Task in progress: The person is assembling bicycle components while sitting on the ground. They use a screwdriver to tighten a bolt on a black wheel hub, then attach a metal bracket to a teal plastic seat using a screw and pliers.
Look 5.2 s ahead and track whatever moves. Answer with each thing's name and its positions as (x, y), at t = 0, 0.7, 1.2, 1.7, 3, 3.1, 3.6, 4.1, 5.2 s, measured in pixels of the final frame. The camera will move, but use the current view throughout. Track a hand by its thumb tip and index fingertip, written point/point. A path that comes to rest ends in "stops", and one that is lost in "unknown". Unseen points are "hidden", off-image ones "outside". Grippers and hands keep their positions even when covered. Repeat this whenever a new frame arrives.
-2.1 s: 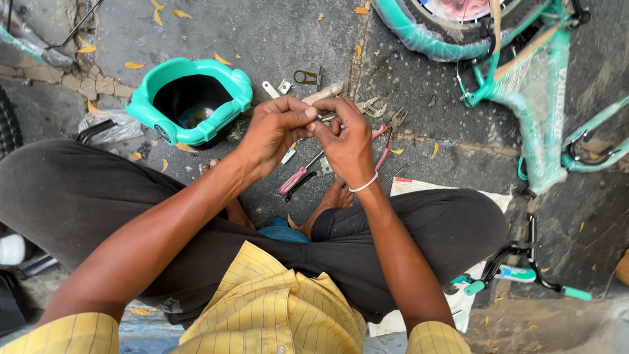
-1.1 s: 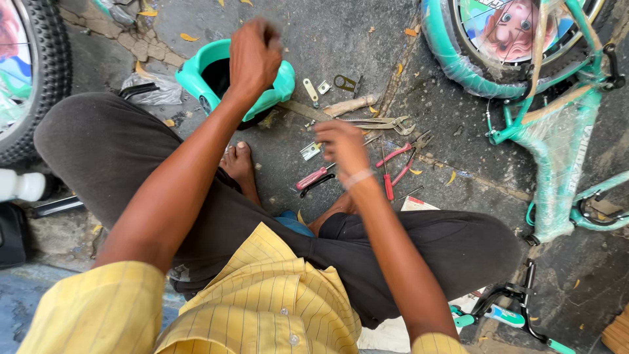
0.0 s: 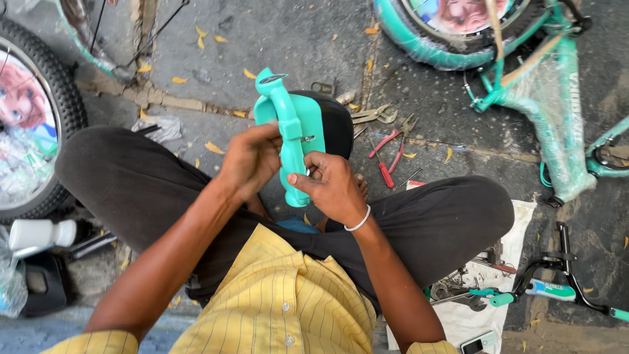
teal and black plastic basket: (300, 133) (298, 121) (268, 99) (248, 83) (292, 68) (291, 71) (293, 70) (300, 92) (310, 89)
black metal ring bracket: (323, 88) (323, 88) (323, 88) (323, 88) (358, 84) (338, 93) (337, 94) (336, 112) (333, 97)
small metal bolt: (308, 139) hidden hidden hidden hidden hidden (320, 92) hidden hidden
left hand: (279, 126)/(298, 128) (301, 108)/(312, 119) unknown
right hand: (290, 179)/(294, 176) (307, 114)/(307, 110) (446, 232)/(445, 232) (501, 188)/(505, 193) (367, 86)/(350, 66) (343, 92)/(330, 74) (329, 95)/(360, 86) (345, 101)/(350, 97) (347, 91)/(350, 90)

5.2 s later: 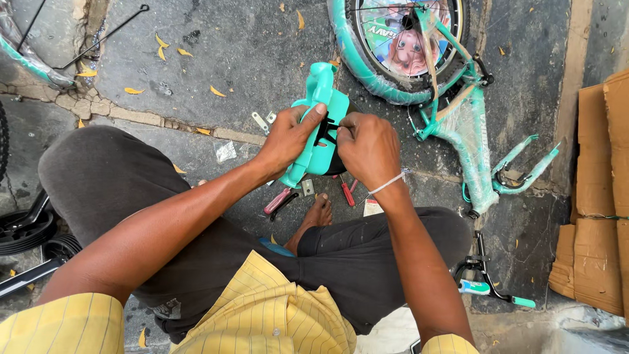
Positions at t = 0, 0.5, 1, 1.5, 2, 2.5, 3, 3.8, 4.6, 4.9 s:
teal and black plastic basket: (319, 126) (310, 123) (302, 115) (315, 119) (311, 113) (319, 109) (307, 113) (317, 109) (315, 117) (314, 111)
left hand: (321, 107)/(328, 126) (314, 134)/(311, 120) (309, 127)/(302, 119) (321, 135)/(316, 127) (317, 135)/(311, 127) (322, 134)/(316, 124) (321, 143)/(313, 134) (325, 140)/(317, 132) (322, 144)/(323, 127) (323, 144)/(327, 123)
right hand: (343, 129)/(342, 128) (370, 124)/(365, 120) (330, 137)/(333, 138) (333, 134)/(333, 151) (328, 135)/(330, 153) (328, 137)/(331, 155) (326, 147)/(328, 168) (333, 143)/(336, 164) (330, 149)/(336, 170) (330, 151)/(339, 172)

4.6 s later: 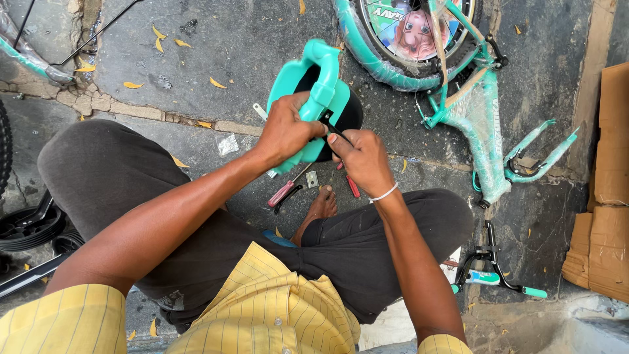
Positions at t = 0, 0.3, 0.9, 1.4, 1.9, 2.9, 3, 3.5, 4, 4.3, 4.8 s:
teal and black plastic basket: (314, 103) (314, 97) (315, 101) (312, 103) (306, 110) (302, 122) (302, 122) (299, 120) (299, 118) (299, 116) (293, 118)
black metal ring bracket: (329, 123) (329, 124) (330, 125) (329, 129) (330, 132) (341, 151) (342, 152) (330, 140) hidden hidden hidden
small metal bolt: (327, 116) (328, 117) (329, 116) (327, 121) (328, 121) hidden hidden hidden (332, 128) (325, 119) (313, 104)
left hand: (322, 131)/(323, 114) (323, 131)/(327, 109) (326, 130)/(324, 119) (324, 135)/(327, 118) (324, 135)/(319, 119) (325, 143)/(319, 138) (325, 143)/(319, 139) (326, 142)/(321, 137) (326, 139)/(322, 134) (325, 136)/(320, 135) (321, 132)/(320, 122)
right hand: (330, 136)/(337, 158) (331, 138)/(341, 160) (330, 138)/(340, 160) (330, 142)/(341, 162) (342, 137)/(346, 154) (336, 131)/(337, 124) (337, 130)/(340, 124) (335, 136)/(336, 128) (336, 134)/(338, 129) (332, 132)/(335, 132) (325, 131)/(329, 127)

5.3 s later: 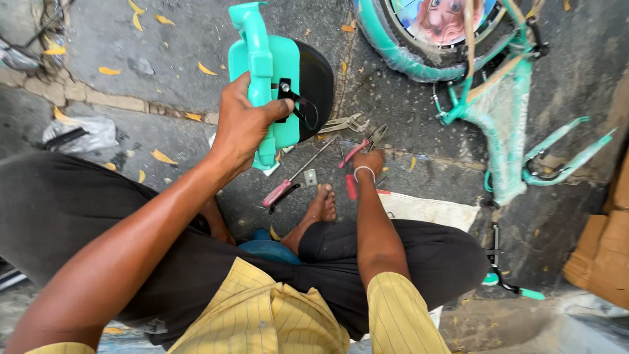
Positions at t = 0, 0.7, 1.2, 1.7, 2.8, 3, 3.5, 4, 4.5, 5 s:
teal and black plastic basket: (278, 84) (273, 40) (260, 57) (263, 59) (295, 64) (285, 76) (295, 69) (278, 70) (282, 73) (283, 82)
black metal ring bracket: (297, 103) (310, 98) (308, 106) (306, 118) (317, 111) (319, 110) (318, 119) (318, 127) (321, 129) (324, 131)
pink-handled pliers: (364, 148) (365, 155) (345, 132) (341, 156) (342, 163) (353, 151) (348, 166) (351, 142) (351, 147) (358, 154)
left hand: (290, 103)/(284, 84) (297, 88)/(292, 70) (291, 95)/(286, 80) (294, 109)/(294, 92) (310, 120)/(310, 99) (309, 111)/(307, 92) (309, 115)/(313, 95) (303, 116)/(303, 99) (307, 124)/(307, 110) (308, 122)/(308, 107)
right hand: (360, 143)/(373, 149) (373, 175)/(360, 174) (342, 171)/(349, 141) (337, 187)/(335, 156) (330, 210)/(326, 183) (359, 192)/(364, 159) (344, 201)/(338, 178) (369, 191)/(366, 162) (355, 200)/(360, 167) (365, 194)/(371, 161)

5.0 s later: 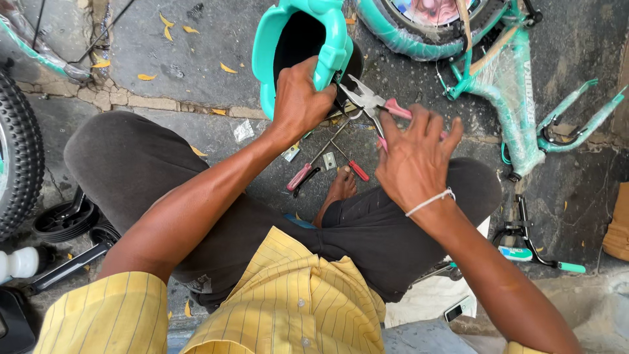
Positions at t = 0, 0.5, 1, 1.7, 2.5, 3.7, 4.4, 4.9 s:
teal and black plastic basket: (305, 54) (300, 55) (308, 53) (313, 54) (326, 81) (304, 59) stops
black metal ring bracket: (343, 94) (337, 95) hidden hidden (342, 94) (346, 112) (353, 107) (345, 100)
pink-handled pliers: (375, 108) (366, 117) (363, 131) (368, 129) (378, 88) (373, 125) (379, 101) (389, 113)
left hand: (328, 87)/(328, 75) (325, 85)/(325, 74) (328, 94)/(328, 80) (331, 90)/(328, 77) (334, 99)/(331, 85) (330, 95)/(322, 84) (332, 93)/(322, 87) (330, 88)/(324, 78)
right hand: (386, 146)/(388, 113) (369, 163)/(366, 140) (368, 149)/(364, 148) (372, 155)/(365, 146) (353, 119)/(361, 124) (380, 155)/(374, 144) (403, 134)/(397, 104) (388, 156)/(399, 119)

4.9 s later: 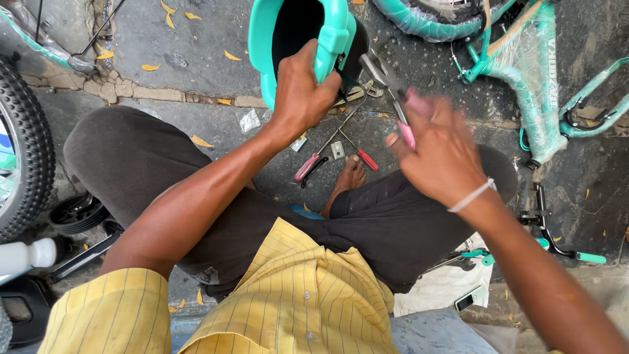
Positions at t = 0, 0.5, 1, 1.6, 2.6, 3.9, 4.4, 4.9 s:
teal and black plastic basket: (307, 44) (309, 49) (311, 52) (316, 50) (306, 45) (256, 58) (299, 44) (322, 27)
black metal ring bracket: (348, 85) (352, 93) (351, 78) hidden (346, 89) (239, 31) (294, 32) hidden
pink-handled pliers: (395, 96) (385, 85) (401, 111) (390, 120) (385, 165) (422, 83) (388, 108) (360, 139)
left hand: (332, 73)/(325, 63) (337, 81)/(329, 70) (337, 73)/(334, 56) (343, 94)/(337, 81) (329, 76)/(328, 63) (236, 13)/(227, 16) (290, 38)/(288, 24) (326, 94)/(328, 79)
right hand: (395, 142)/(405, 103) (415, 117)/(422, 104) (403, 151)/(412, 118) (395, 155)/(403, 131) (378, 194)/(370, 184) (417, 100)/(408, 100) (381, 149)/(391, 152) (391, 167)/(344, 157)

